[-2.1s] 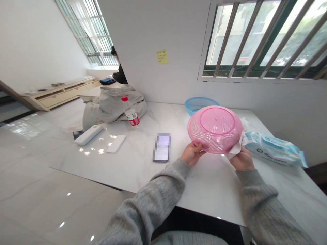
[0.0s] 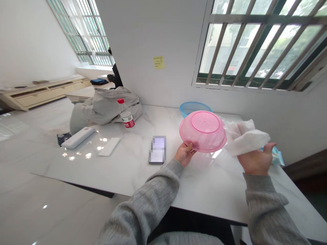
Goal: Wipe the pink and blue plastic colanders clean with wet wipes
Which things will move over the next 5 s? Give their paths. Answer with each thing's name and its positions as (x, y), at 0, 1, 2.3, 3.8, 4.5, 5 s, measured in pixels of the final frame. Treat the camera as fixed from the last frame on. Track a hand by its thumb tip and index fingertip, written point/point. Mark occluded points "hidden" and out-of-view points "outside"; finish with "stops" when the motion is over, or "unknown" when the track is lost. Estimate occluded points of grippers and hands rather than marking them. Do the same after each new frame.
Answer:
pink plastic colander: (203, 131) (203, 133) (204, 136) stops
white wet wipe: (245, 140) (240, 151) (235, 149) (215, 140) (229, 143) (238, 139)
left hand: (194, 142)/(192, 143) (196, 143)/(194, 143) (197, 145)/(195, 143) stops
right hand: (274, 139)/(256, 131) (261, 147)/(247, 138) (252, 144)/(240, 136) (215, 145)/(209, 135) (237, 146)/(236, 129) (249, 145)/(246, 126)

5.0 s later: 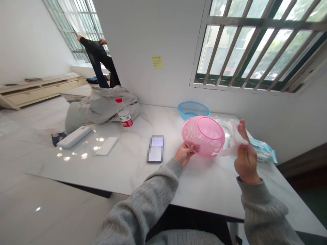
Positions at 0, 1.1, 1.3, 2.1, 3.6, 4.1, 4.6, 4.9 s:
pink plastic colander: (203, 137) (200, 142) stops
white wet wipe: (234, 138) (203, 138) (201, 136) (204, 140) (206, 136) (206, 132) stops
right hand: (244, 143)/(241, 125) (206, 144)/(203, 133) (203, 144)/(200, 133) (204, 138)/(200, 131) stops

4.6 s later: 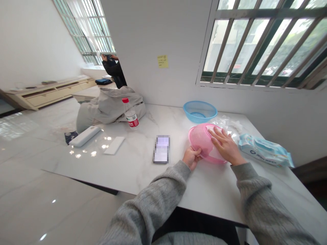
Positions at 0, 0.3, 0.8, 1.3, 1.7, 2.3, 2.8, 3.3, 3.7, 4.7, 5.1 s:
pink plastic colander: (208, 143) (208, 143) (208, 143) (208, 143) (208, 143) (207, 142) (210, 140) (219, 140) (220, 139) (223, 141) (225, 143)
white wet wipe: (214, 133) (213, 132) (215, 133) (214, 133) (217, 135) (209, 131) (207, 133) (214, 117) (217, 116) (223, 115) (221, 115)
left hand: (204, 148)/(203, 146) (204, 149)/(202, 146) (204, 149)/(202, 146) (203, 149)/(201, 145) (203, 149)/(201, 146) (205, 147)/(203, 144) (212, 151)/(210, 145) (219, 162)/(217, 156) (218, 163)/(218, 159) (223, 159)/(220, 154) (219, 135)/(219, 146)
right hand: (212, 139)/(209, 130) (212, 140)/(209, 131) (212, 141)/(210, 131) (212, 140)/(210, 131) (218, 140)/(213, 132) (209, 137)/(206, 128) (207, 129)/(205, 119) (213, 116)/(209, 117) (218, 115)/(213, 114) (225, 116)/(219, 119) (222, 118)/(217, 120)

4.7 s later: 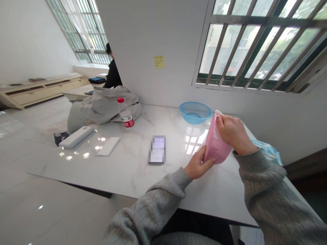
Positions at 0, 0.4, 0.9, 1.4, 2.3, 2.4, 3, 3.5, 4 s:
pink plastic colander: (217, 140) (219, 142) (222, 147) (222, 148) (219, 152) (219, 153) (219, 159) (222, 137) (221, 154)
white wet wipe: (218, 116) (216, 115) (218, 118) (218, 119) (217, 121) (217, 120) (210, 125) (202, 131) (210, 122)
left hand: (218, 158)/(215, 154) (214, 135)/(214, 145) (218, 156)/(214, 163) (217, 175)/(212, 176) (225, 146)/(228, 145) (226, 151)/(230, 154) (231, 186)/(229, 187) (224, 168)/(222, 169) (228, 186)/(222, 188)
right hand: (219, 116)/(214, 119) (217, 118)/(212, 120) (218, 118)/(216, 127) (219, 120)/(219, 132) (219, 123)/(212, 127) (219, 123)/(213, 130) (215, 130)/(217, 136) (204, 150)/(192, 135) (213, 117)/(203, 121)

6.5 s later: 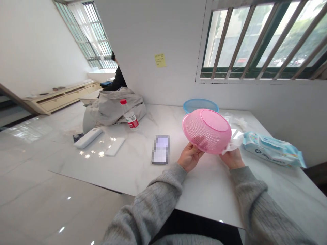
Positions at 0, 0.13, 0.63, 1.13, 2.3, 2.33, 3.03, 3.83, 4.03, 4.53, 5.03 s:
pink plastic colander: (207, 131) (209, 131) (203, 128) (201, 125) (206, 126) (206, 126) (203, 127) (210, 125) (207, 125) (203, 125) (207, 125)
white wet wipe: (233, 144) (230, 145) (221, 146) (212, 148) (209, 151) (208, 151) (201, 153) (200, 147) (197, 147) (198, 149) (193, 146)
left hand: (199, 144)/(200, 140) (202, 146)/(202, 144) (204, 148)/(204, 146) (202, 146)/(202, 146) (206, 149)/(203, 144) (206, 150)/(203, 144) (209, 152)/(208, 147) (207, 151)/(204, 146) (204, 148)/(203, 147) (207, 150)/(205, 147) (203, 150)/(201, 148)

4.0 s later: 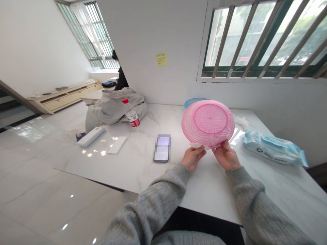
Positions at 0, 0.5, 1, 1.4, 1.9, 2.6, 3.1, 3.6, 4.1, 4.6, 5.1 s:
pink plastic colander: (208, 124) (205, 124) (208, 124) (211, 125) (200, 124) (200, 126) (209, 116) (215, 116) (215, 121) (203, 122) (205, 120)
left hand: (205, 146)/(204, 145) (208, 149)/(206, 146) (205, 148)/(202, 147) (203, 149)/(202, 148) (202, 147)/(199, 144) (204, 145)/(202, 143) (202, 143)/(198, 141) stops
right hand: (224, 137)/(223, 134) (222, 138)/(220, 135) (227, 136)/(227, 132) (233, 135)/(233, 133) (230, 134)/(221, 134) (214, 141)/(211, 139) (218, 140)/(216, 139) (221, 139)/(220, 139) (229, 137)/(228, 137) (212, 144)/(209, 142) (218, 140)/(218, 133)

